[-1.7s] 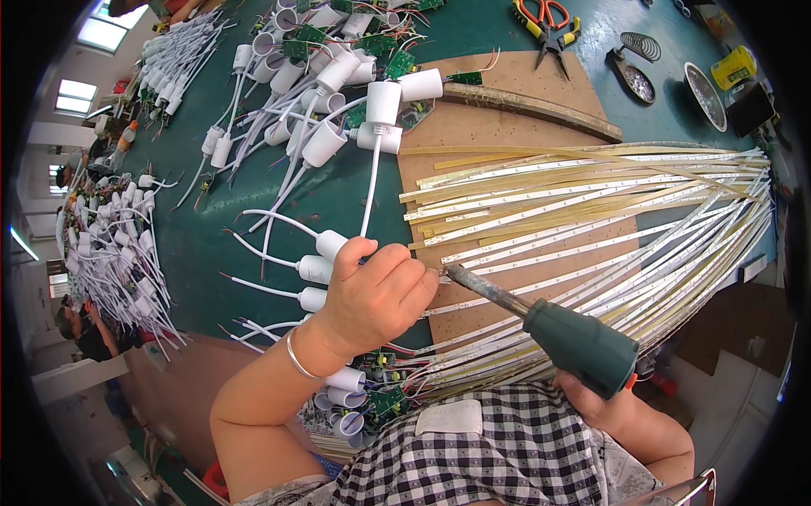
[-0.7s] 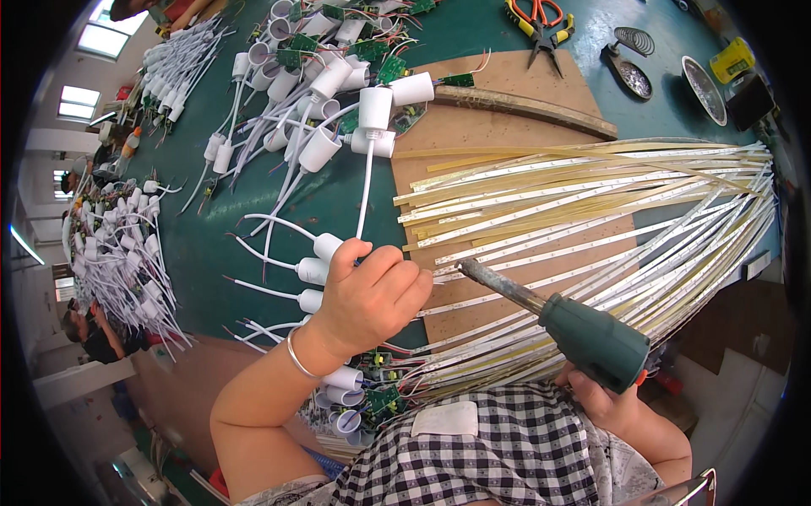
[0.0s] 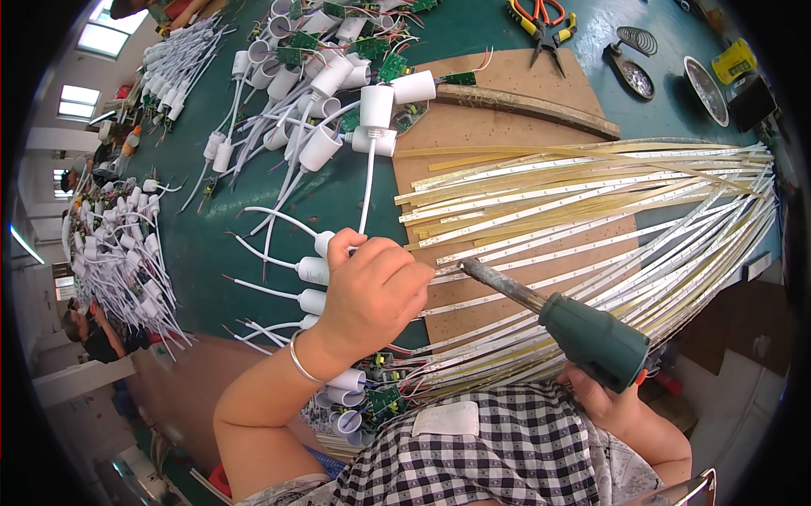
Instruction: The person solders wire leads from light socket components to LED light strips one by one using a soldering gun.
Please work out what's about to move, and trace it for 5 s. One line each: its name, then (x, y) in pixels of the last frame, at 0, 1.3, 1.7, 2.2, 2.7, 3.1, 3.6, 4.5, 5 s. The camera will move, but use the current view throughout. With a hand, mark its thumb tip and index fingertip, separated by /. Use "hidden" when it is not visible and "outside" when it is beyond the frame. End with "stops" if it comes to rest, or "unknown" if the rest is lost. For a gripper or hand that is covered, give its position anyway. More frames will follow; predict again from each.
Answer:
green soldering gun: (585, 336) (609, 335) (621, 327) (636, 311) (648, 303) (650, 294) (657, 294) (646, 280) (626, 280)
white socket with cable and circuit board: (326, 244) (327, 250) (332, 257) (333, 265) (335, 274) (335, 274) (335, 274) (335, 274) hidden
white socket with cable and circuit board: (376, 108) (376, 108) (376, 108) (376, 108) (350, 94) (299, 184) (300, 196) (302, 221) (327, 230)
left hand: (417, 281)/(427, 277) (417, 281)/(424, 275) (422, 280)/(422, 276) (423, 271)/(412, 255) (255, 163)/(256, 143) (228, 250)/(231, 242) (364, 215)/(361, 181) (360, 237)/(368, 225) (415, 271)/(411, 263)
right hand: (565, 382)/(563, 359) (578, 386)/(580, 326) (592, 377)/(599, 314) (608, 361)/(618, 302) (620, 352)/(622, 293) (619, 346)/(619, 295) (624, 345)/(626, 294) (619, 341)/(617, 275) (601, 342)/(592, 280)

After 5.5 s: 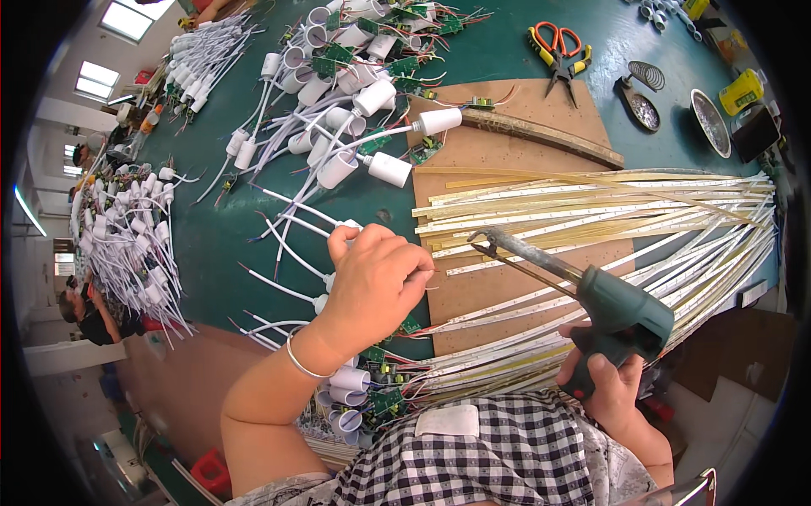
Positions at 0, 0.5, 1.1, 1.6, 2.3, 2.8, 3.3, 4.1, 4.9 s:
green soldering gun: (618, 310) (609, 329) (581, 338) (577, 337) (590, 342) (587, 340) (587, 340) (572, 343) (587, 343)
left hand: (422, 276)/(422, 271) (432, 282)/(436, 276) (426, 284)/(439, 273) (426, 286)/(438, 275) (426, 286)/(438, 276) (426, 286)/(438, 275) (429, 283)/(436, 277) (432, 283)/(430, 282) (429, 280)/(428, 282)
right hand: (591, 359)/(589, 310) (582, 376)/(585, 318) (562, 383)/(562, 340) (555, 383)/(551, 353) (565, 384)/(565, 345) (564, 385)/(565, 355) (567, 384)/(567, 350) (553, 389)/(552, 364) (563, 386)/(566, 361)

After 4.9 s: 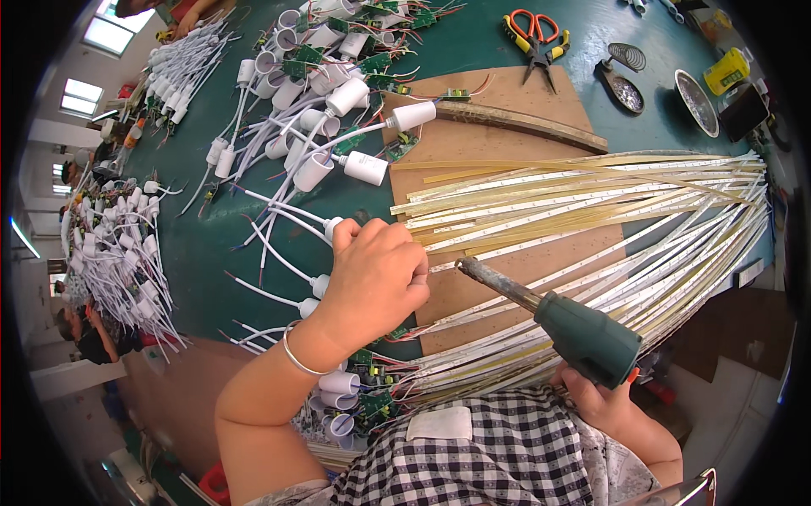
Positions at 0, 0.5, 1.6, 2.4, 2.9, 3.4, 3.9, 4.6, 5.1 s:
green soldering gun: (580, 334) (580, 332) (581, 331) (594, 327) (626, 306) (634, 308) (648, 292) (647, 287) (651, 275)
white socket with cable and circuit board: (337, 231) (337, 230) (340, 234) (340, 234) (339, 237) (353, 261) (346, 255) hidden hidden
white LED strip: (585, 228) (585, 228) (585, 228) (585, 228) (589, 228) (590, 261) (586, 253) (589, 270) (590, 261)
left hand: (413, 278)/(412, 281) (407, 280)/(410, 274) (415, 273)/(419, 271) (419, 273)/(421, 271) (413, 273)/(418, 270) (417, 319)/(422, 315) (342, 283)/(350, 244) (391, 302)/(384, 287) (414, 297)/(402, 306)
right hand: (558, 380)/(560, 354) (558, 377)/(559, 349) (560, 375)/(560, 348) (569, 373)/(567, 321) (597, 355)/(602, 298) (604, 352)/(608, 299) (620, 341)/(622, 290) (621, 342)/(618, 290) (628, 326)/(632, 275)

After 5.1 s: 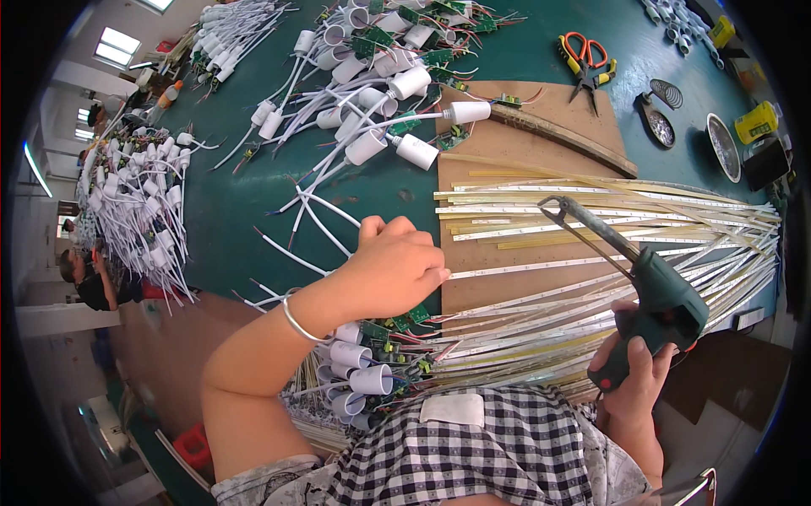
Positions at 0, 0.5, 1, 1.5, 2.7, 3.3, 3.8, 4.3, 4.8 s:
green soldering gun: (661, 296) (669, 290) (686, 292) (682, 294) (611, 313) (592, 324) (579, 330) (570, 329) (575, 338)
white socket with cable and circuit board: (469, 111) (469, 111) (460, 97) hidden (366, 206) (372, 207) stops
left hand: (443, 283)/(429, 289) (449, 144)/(435, 136) (446, 120)/(462, 92) (421, 230)/(434, 198) (422, 265)/(420, 261) (417, 267)/(426, 263) stops
right hand: (636, 338)/(644, 294) (644, 333)/(651, 292) (660, 332)/(670, 290) (655, 337)/(670, 291) (588, 354)/(591, 309) (565, 370)/(574, 317) (553, 373)/(559, 327) (550, 371)/(549, 334) (545, 382)/(542, 361)

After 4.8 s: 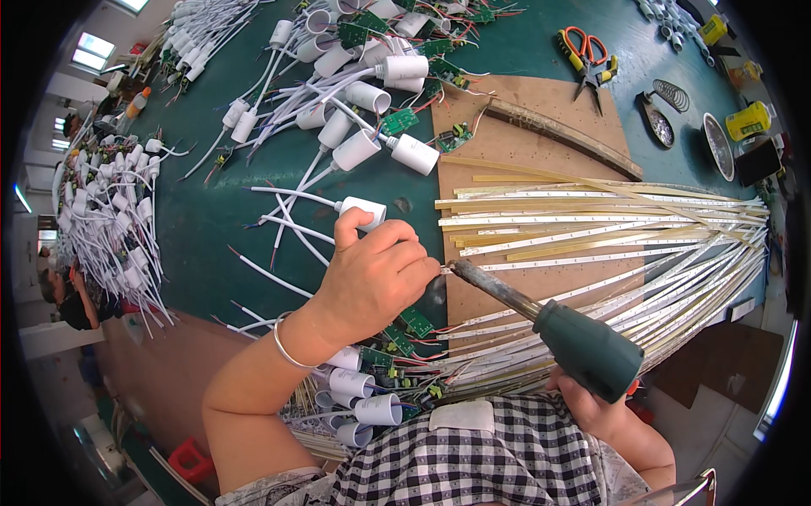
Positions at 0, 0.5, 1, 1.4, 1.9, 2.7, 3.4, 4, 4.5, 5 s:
right hand: (553, 389)/(550, 369) (551, 385)/(549, 364) (558, 384)/(557, 359) (558, 383)/(558, 358) (556, 384)/(556, 360) (550, 386)/(547, 365) (552, 391)/(550, 370) (554, 387)/(553, 368) (571, 385)/(566, 372) (569, 385)/(566, 368)

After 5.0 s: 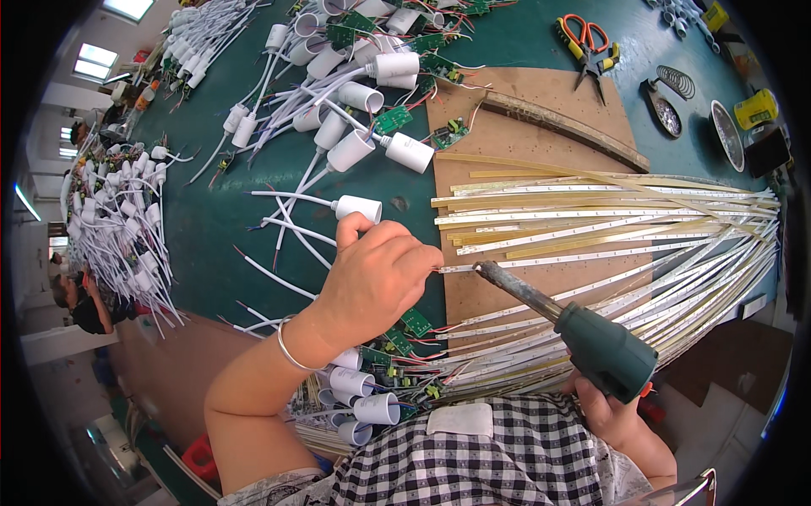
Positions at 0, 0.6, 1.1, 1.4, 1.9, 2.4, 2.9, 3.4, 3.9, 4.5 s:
green soldering gun: (601, 347) (598, 346) (597, 346) (597, 347) (582, 346) (577, 346) hidden hidden hidden (743, 276)
white socket with cable and circuit board: (359, 211) (352, 217) (359, 217) (357, 217) (359, 217) (358, 216) (353, 214) (355, 207) (350, 214) (336, 224)
left hand: (420, 275)/(433, 263) (413, 269)/(422, 261) (427, 277)/(429, 271) (421, 276)/(423, 272) (421, 278)/(422, 274) (421, 276)/(422, 273) (420, 269)/(420, 265) (425, 255)/(424, 253) (425, 259)/(426, 249) (343, 249)/(356, 208)
right hand: (574, 386)/(571, 369) (574, 387)/(569, 361) (571, 386)/(568, 363) (571, 386)/(568, 362) (566, 380)/(557, 355) (555, 389)/(553, 361) (750, 353)/(768, 310) unknown

